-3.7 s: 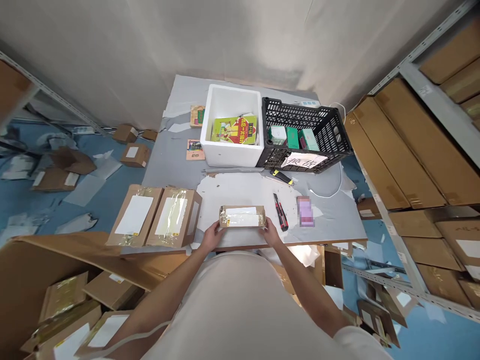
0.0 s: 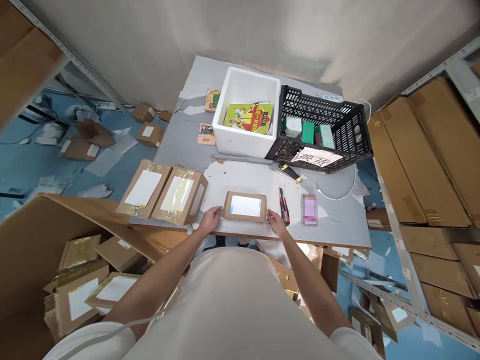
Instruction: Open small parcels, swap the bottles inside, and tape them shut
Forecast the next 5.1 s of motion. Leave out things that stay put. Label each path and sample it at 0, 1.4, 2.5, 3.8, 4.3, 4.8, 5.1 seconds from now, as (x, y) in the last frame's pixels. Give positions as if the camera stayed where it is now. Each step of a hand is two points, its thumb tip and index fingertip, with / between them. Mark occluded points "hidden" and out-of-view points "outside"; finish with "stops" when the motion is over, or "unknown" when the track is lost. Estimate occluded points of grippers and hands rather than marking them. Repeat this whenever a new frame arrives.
red and black utility knife: (284, 207) (283, 206) (256, 203) (292, 215) (275, 216) (272, 221) (276, 221)
left hand: (219, 214)/(222, 206) (228, 207)/(223, 201) (235, 219)/(242, 211) (233, 216)/(242, 213) (249, 214)/(247, 192) stops
right hand: (269, 216)/(266, 209) (283, 209)/(285, 206) (257, 206)/(239, 201) (301, 225)/(289, 210) (278, 226)/(276, 211) (277, 238)/(275, 219) (271, 227)/(278, 218)

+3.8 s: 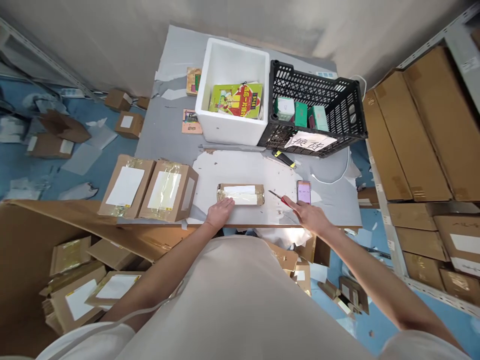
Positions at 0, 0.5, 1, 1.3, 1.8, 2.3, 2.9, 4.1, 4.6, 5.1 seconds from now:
red and black utility knife: (287, 203) (270, 205) (267, 211) (271, 211) (260, 190) (253, 227) (277, 191) (267, 240) (270, 202) (267, 201)
left hand: (227, 208)/(236, 204) (243, 205)/(240, 182) (243, 205)/(239, 182) (242, 204)/(239, 182) (229, 209)/(228, 200) (239, 179)/(240, 176) (228, 199)/(219, 185) (243, 204)/(236, 179) (229, 205)/(222, 190) (221, 198)/(220, 196)
right hand: (296, 212)/(283, 198) (273, 215)/(271, 199) (273, 227)/(270, 208) (267, 217)/(273, 207) (258, 191)/(260, 190) (256, 221)/(251, 222) (272, 194)/(273, 191) (274, 247)/(271, 229) (269, 200)/(269, 199) (266, 204)/(266, 201)

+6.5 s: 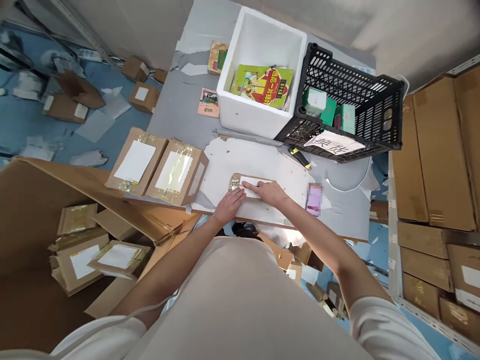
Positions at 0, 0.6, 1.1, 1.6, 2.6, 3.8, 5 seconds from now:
red and black utility knife: hidden hidden (308, 207) (288, 202) (274, 213) (281, 219) (282, 197)
left hand: (240, 203)/(247, 195) (239, 203)/(246, 195) (244, 206)/(247, 194) (253, 201)/(252, 176) (257, 197)/(248, 175) (247, 171)/(249, 166) (252, 200)/(253, 173)
right hand: (259, 191)/(243, 182) (277, 195)/(260, 186) (300, 210)/(293, 194) (281, 213)/(284, 196) (274, 206)/(286, 200) (276, 210)/(273, 209) (279, 214)/(280, 195)

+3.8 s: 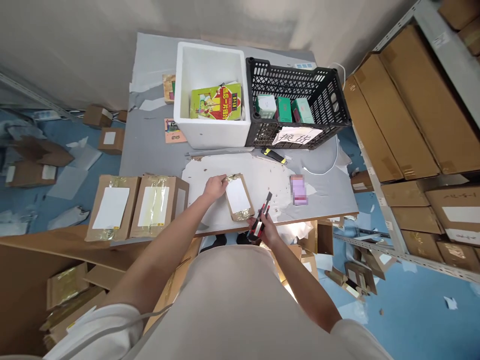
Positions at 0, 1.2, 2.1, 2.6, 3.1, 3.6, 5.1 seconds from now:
red and black utility knife: (259, 219) (257, 198) (277, 197) (275, 201) (273, 205) stops
left hand: (225, 183)/(227, 178) (239, 208)/(232, 182) (238, 216)/(233, 195) (233, 219)/(234, 202) (232, 222)/(234, 203) (233, 222)/(233, 203) (226, 198)/(218, 174)
right hand: (262, 210)/(260, 211) (266, 213)/(263, 195) (276, 207)/(280, 195) (253, 195)/(251, 182) (247, 191)/(240, 187) (244, 177)/(244, 175) (257, 195)/(255, 188)

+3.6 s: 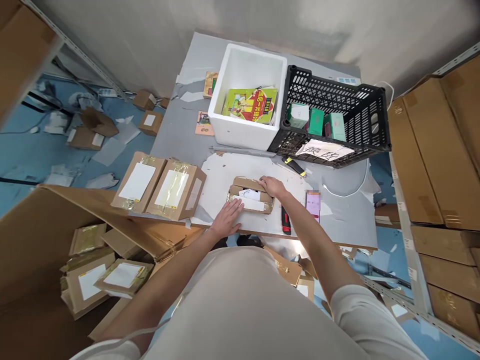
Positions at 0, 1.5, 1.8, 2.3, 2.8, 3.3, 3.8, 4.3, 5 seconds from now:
left hand: (240, 223)/(244, 204) (238, 198)/(237, 173) (227, 200)/(239, 184) (238, 214)/(236, 179) (234, 215)/(235, 179) (237, 211)/(239, 180) (237, 209)/(241, 181) (236, 207)/(236, 177) (237, 207)/(241, 186)
right hand: (261, 181)/(261, 180) (270, 203)/(269, 195) (283, 204)/(279, 198) (258, 201)/(256, 195) (235, 205)/(231, 188) (240, 204)/(235, 193) stops

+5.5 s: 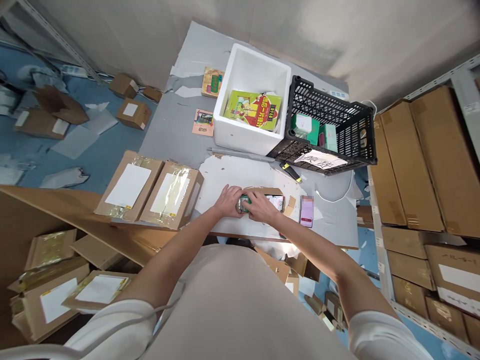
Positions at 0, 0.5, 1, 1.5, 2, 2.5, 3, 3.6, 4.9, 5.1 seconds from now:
small cardboard parcel with white label: (263, 203) (262, 201) (263, 204) (262, 203) (257, 201) (250, 184) (247, 178) stops
green product carton: (250, 202) (253, 202) (253, 205) (254, 205) (262, 200) (297, 180) (274, 225) (256, 225) (252, 214) (253, 215)
left hand: (243, 214)/(246, 193) (245, 211)/(234, 185) (240, 204)/(242, 196) (237, 204)/(241, 197) (236, 204)/(237, 194) (228, 183)/(228, 174) (227, 181)/(225, 171) (257, 233)/(267, 216) (247, 231)/(248, 202) (248, 229)/(249, 204)
right hand: (251, 211)/(246, 205) (253, 210)/(249, 204) (253, 212)/(248, 206) (257, 212)/(253, 208) (262, 209)/(262, 200) (307, 200)/(329, 186) (277, 239)/(285, 228) (254, 238)/(270, 213) (253, 229)/(253, 214) (255, 225)/(254, 212)

